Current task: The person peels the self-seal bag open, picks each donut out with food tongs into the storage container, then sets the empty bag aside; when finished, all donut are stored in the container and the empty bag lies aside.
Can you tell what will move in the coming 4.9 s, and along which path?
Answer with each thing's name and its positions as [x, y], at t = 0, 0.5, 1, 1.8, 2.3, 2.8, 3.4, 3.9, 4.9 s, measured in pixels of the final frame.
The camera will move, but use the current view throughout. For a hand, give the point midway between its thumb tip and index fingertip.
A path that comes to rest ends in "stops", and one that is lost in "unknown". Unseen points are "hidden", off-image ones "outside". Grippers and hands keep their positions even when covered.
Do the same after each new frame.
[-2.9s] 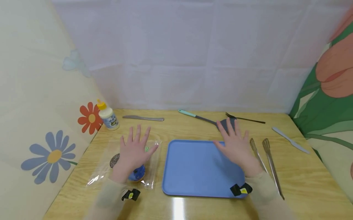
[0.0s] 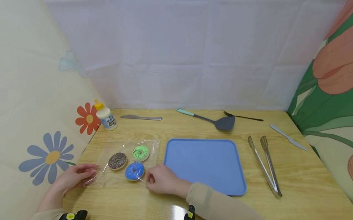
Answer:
right hand: [138, 182] [141, 179] [136, 181] [138, 174] [138, 176] [137, 178] [146, 170] [144, 170] [146, 163]

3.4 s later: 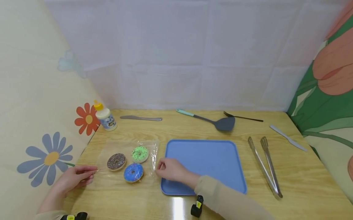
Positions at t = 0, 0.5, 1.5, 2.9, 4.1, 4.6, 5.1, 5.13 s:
right hand: [146, 171] [144, 171] [146, 164] [143, 156] [151, 150] [147, 147] [152, 147] [153, 147]

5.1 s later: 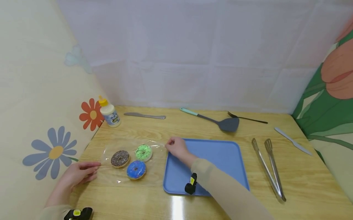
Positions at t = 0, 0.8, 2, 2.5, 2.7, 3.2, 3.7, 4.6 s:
clear plastic self-seal bag: [131, 161] [132, 160] [136, 160] [136, 160] [136, 160] [136, 160] [136, 159] [136, 156]
left hand: [91, 166] [89, 163] [127, 153] [126, 154] [125, 153] [123, 148] [122, 144] [123, 142]
right hand: [156, 145] [160, 145] [157, 155] [156, 155] [156, 155] [156, 155] [171, 145] [247, 142]

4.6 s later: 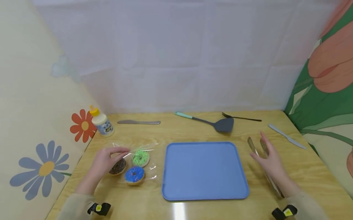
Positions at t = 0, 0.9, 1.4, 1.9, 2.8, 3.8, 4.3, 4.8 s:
metal food tongs: [266, 167] [265, 164] [268, 159] [264, 148] [208, 151] [176, 155] [171, 155] [169, 155]
right hand: [243, 141] [251, 158] [254, 155] [248, 145] [193, 151] [161, 155] [156, 155] [154, 156]

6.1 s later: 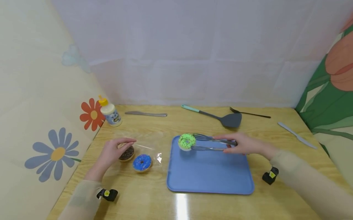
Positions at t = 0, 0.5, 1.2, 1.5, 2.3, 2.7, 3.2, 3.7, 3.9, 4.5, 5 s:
green frosted donut: [187, 142] [214, 145] [229, 157] stops
metal food tongs: [220, 145] [248, 150] [265, 163] [266, 164] [274, 159] [259, 145] [226, 139] [203, 146] [199, 146] [190, 148] [183, 152]
right hand: [206, 145] [234, 150] [251, 162] [252, 163] [259, 157] [245, 144] [212, 140] [190, 146] [185, 146] [175, 148] [168, 152]

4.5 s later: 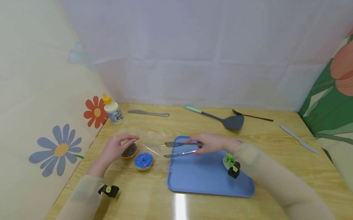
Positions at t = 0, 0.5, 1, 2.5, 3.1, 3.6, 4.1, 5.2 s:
blue frosted donut: [143, 161] [143, 161] [143, 161] [143, 161] [137, 162] [136, 162] [134, 163] [149, 158]
metal food tongs: [191, 148] [185, 152] [178, 154] [172, 156] [171, 157] [169, 159] [167, 159] [182, 155]
right hand: [177, 148] [170, 151] [163, 154] [158, 155] [158, 157] [158, 157] [154, 158] [171, 153]

